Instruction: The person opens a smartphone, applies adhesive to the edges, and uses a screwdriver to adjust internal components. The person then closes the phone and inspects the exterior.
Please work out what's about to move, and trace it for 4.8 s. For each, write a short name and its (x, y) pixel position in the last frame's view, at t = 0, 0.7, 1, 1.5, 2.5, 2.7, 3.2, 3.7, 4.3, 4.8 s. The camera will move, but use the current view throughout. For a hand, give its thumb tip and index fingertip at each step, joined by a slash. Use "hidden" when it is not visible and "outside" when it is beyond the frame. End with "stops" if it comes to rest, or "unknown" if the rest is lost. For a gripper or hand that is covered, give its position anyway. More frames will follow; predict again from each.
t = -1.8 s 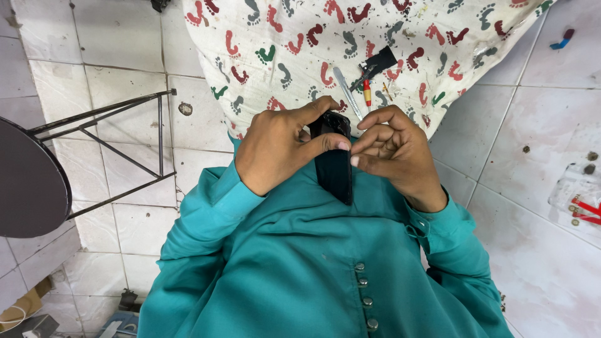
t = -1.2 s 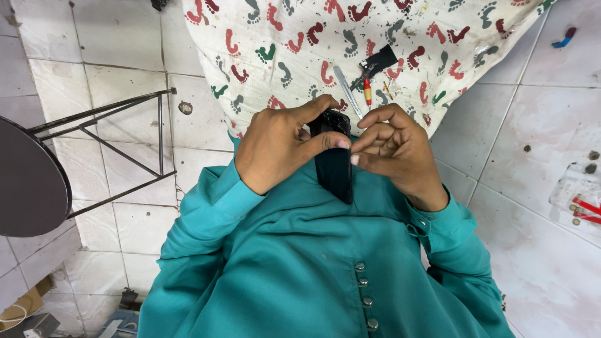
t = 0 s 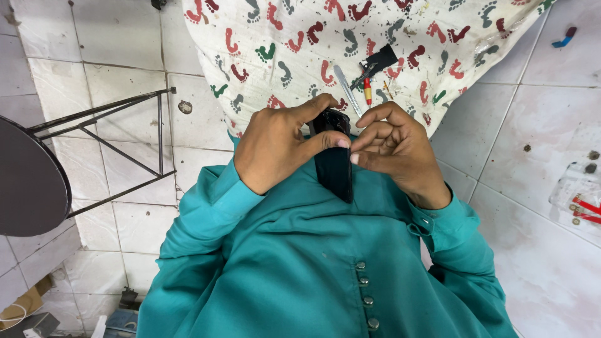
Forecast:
black Samsung smartphone: (333, 156) (334, 156) (335, 156) (337, 135) (319, 122) (308, 117) (300, 103) (282, 99) (289, 108) (298, 132)
yellow glue tube with blue nozzle: hidden hidden hidden hidden hidden hidden hidden hidden (388, 99) (400, 127)
left hand: (345, 145)/(326, 97) (347, 145)/(328, 98) (351, 144)/(336, 98) (343, 115)/(323, 66) (323, 110)/(330, 92) (310, 98)/(316, 92) (296, 80)/(304, 70) (260, 81)/(275, 69) (274, 91)/(287, 83) (286, 112)/(297, 108)
right hand: (354, 158)/(360, 126) (355, 159)/(362, 127) (357, 159)/(364, 128) (362, 141)/(378, 110) (381, 98)/(396, 64) outside outside outside (436, 90)/(408, 100) (405, 131)/(404, 109)

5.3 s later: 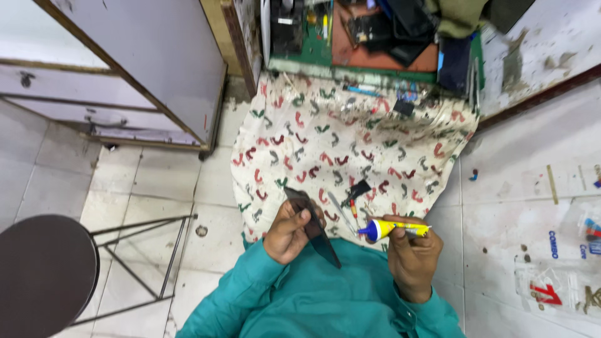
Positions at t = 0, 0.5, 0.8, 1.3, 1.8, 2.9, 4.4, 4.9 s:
black Samsung smartphone: (313, 227) (320, 231) (324, 233) (317, 225) (323, 230) (313, 240) (318, 245) (318, 245)
yellow glue tube with blue nozzle: (393, 228) (385, 240) (384, 242) (359, 265) (375, 245) (369, 251) (364, 264) (366, 264)
left hand: (306, 215)/(313, 211) (318, 218)/(321, 200) (331, 234)/(333, 223) (330, 235)/(327, 225) (325, 241)/(326, 234) (292, 231)/(297, 227) (302, 233)/(311, 227) (303, 231)/(317, 222)
right hand: (398, 227)/(391, 217) (384, 240)/(383, 226) (376, 241)/(381, 229) (356, 267)/(359, 251) (367, 246)/(370, 230) (359, 241)/(364, 231) (367, 280)/(360, 242) (367, 281)/(362, 243)

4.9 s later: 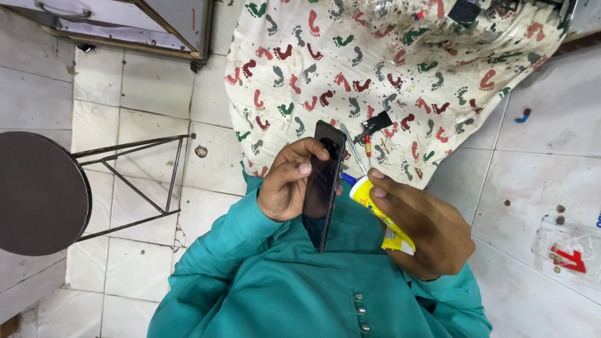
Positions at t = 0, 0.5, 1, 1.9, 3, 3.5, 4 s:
black Samsung smartphone: (323, 185) (323, 183) (325, 180) (317, 182) (332, 198) (336, 200) (332, 192)
yellow glue tube with blue nozzle: (380, 211) (379, 219) (375, 217) (386, 139) (367, 113) stops
left hand: (305, 168)/(323, 158) (305, 162)/(325, 150) (307, 162)/(326, 150) (313, 163)/(312, 154) (337, 186)/(332, 171) (344, 203)/(344, 171) (347, 202)/(340, 160)
right hand: (378, 229)/(381, 190) (373, 210)/(377, 194) (375, 228)/(376, 199) (393, 155)/(390, 128) (354, 194)/(356, 157) (361, 194)/(368, 163) (358, 192)/(360, 161)

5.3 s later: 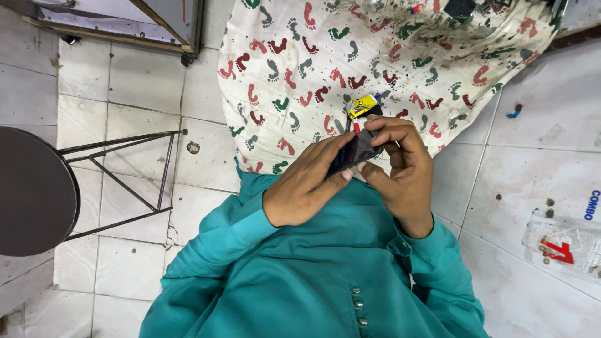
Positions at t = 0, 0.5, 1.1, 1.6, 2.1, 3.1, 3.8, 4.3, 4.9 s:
black Samsung smartphone: (346, 158) (347, 158) (348, 159) (348, 160) (349, 160) (352, 157) (350, 153) (304, 134) (315, 142)
left hand: (347, 176)/(351, 134) (347, 178)/(351, 133) (344, 178)/(354, 133) (344, 178)/(352, 135) (345, 182)/(352, 136) (342, 182)/(352, 135) (333, 172)/(348, 142) (285, 128)/(322, 123) (289, 133)/(335, 129)
right hand: (362, 165)/(377, 143) (363, 166)/(375, 144) (363, 166)/(378, 147) (361, 170)/(376, 143) (362, 170)/(377, 148) (361, 169)/(378, 145) (354, 162)/(367, 133) (377, 128)/(377, 119) (384, 119)/(388, 114)

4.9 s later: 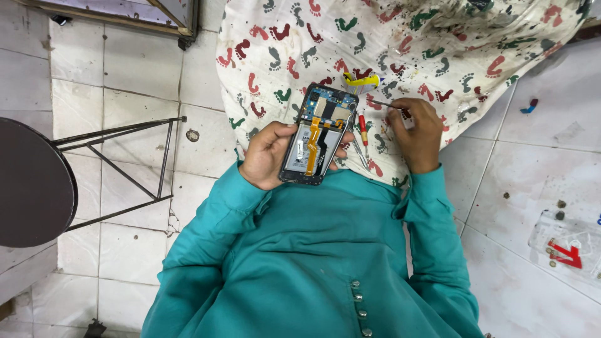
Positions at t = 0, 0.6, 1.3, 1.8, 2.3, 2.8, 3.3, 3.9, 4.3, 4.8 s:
black Samsung smartphone: (319, 134) (340, 159) (341, 161) (345, 168) (348, 167) (345, 168) (304, 139) (309, 133) (316, 141) (321, 144)
flat black cover plate: (388, 105) (347, 144) (354, 149) (356, 158) (359, 154) (356, 160) (314, 117) (321, 110) (330, 119) (333, 124)
thin dark bracket strip: (355, 112) (355, 112) (355, 112) (355, 112) (355, 112) (355, 112) (355, 112) (355, 112) (367, 108) (400, 91)
left hand: (292, 124)/(340, 121) (313, 148)/(360, 158) (320, 146)/(345, 166) (325, 155)/(325, 173) (325, 152)/(330, 166) (335, 160)/(333, 156) (293, 117)/(301, 124) (298, 112)/(304, 121) (307, 120)/(308, 132) (313, 128)/(315, 126)
right hand: (392, 110)/(397, 104) (352, 152)/(367, 156) (361, 164)/(349, 155) (357, 160)/(378, 150) (368, 167)/(397, 127) (369, 167)/(377, 141) (386, 105)/(383, 97) (353, 121)/(356, 97) (356, 118)/(354, 98) (415, 98)/(424, 89)

